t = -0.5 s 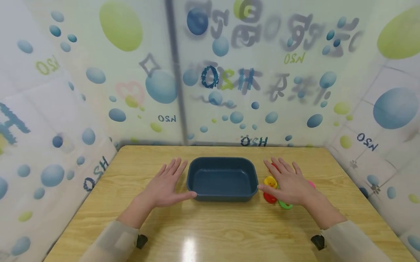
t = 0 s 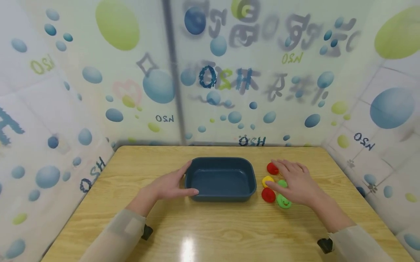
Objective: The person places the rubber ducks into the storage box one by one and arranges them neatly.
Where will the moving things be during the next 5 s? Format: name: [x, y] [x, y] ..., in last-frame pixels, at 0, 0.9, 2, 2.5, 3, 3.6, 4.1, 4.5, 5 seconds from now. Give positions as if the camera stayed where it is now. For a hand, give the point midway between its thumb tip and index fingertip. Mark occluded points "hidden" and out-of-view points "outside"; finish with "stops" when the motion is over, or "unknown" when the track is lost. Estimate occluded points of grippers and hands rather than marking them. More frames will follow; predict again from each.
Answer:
pink rubber duck: [307, 186] [307, 186] [306, 185] [287, 174] [252, 170] [221, 171] [204, 172] [200, 174] [199, 174]
right hand: [266, 172] [303, 182] [304, 184] [284, 175] [251, 171] [218, 171] [201, 171] [197, 174] [196, 174]

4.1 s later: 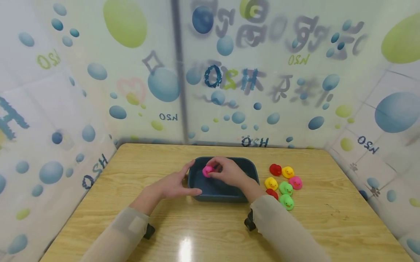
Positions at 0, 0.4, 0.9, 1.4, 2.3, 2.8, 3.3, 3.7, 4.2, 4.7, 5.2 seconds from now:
right hand: [204, 171] [200, 173] [199, 173] [199, 172] [201, 171] [211, 168] [244, 173] [274, 183] [287, 202] [285, 207] [286, 209]

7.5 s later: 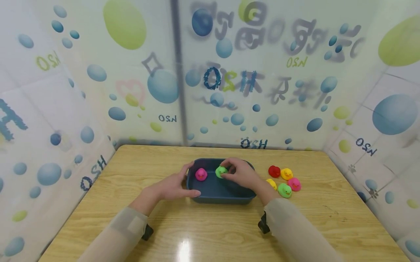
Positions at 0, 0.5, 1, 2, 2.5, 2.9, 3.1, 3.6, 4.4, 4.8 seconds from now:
green rubber duck: [221, 172] [214, 176] stops
right hand: [217, 172] [210, 175] [211, 175] [211, 174] [211, 176] [211, 176] [212, 175] [219, 172] [265, 184] [272, 199]

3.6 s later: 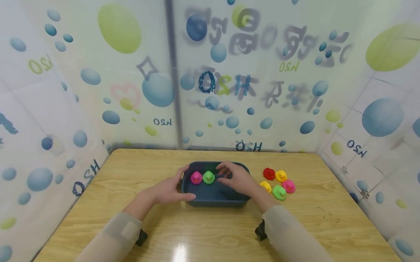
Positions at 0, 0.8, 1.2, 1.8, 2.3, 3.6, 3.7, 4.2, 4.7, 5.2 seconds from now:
red rubber duck: [266, 198] [266, 198] [266, 198] [265, 201] [265, 200] [255, 185] [252, 184] [235, 176] [221, 175] [221, 178]
right hand: [214, 175] [260, 186] [267, 201] [264, 204] [263, 205] [253, 189] [249, 187] [232, 179] [218, 176] [218, 179]

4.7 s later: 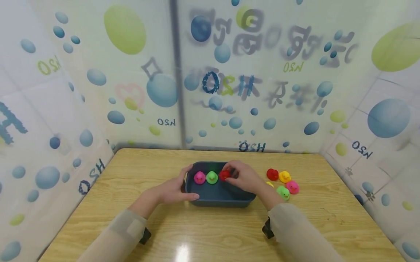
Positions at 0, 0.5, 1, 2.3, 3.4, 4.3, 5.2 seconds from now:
right hand: [221, 176] [222, 179] [221, 180] [220, 176] [277, 174] [290, 190] [295, 194]

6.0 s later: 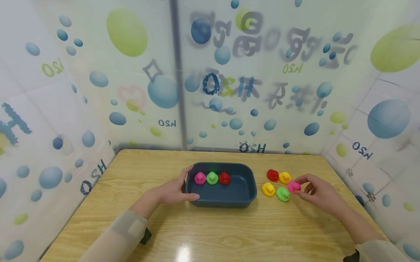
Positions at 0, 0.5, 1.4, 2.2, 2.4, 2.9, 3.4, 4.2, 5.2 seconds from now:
pink rubber duck: [294, 187] [273, 180] [243, 174] [239, 177] stops
right hand: [291, 189] [271, 183] [240, 175] [236, 176] [236, 177] [234, 179] [234, 179] [234, 179] [260, 175]

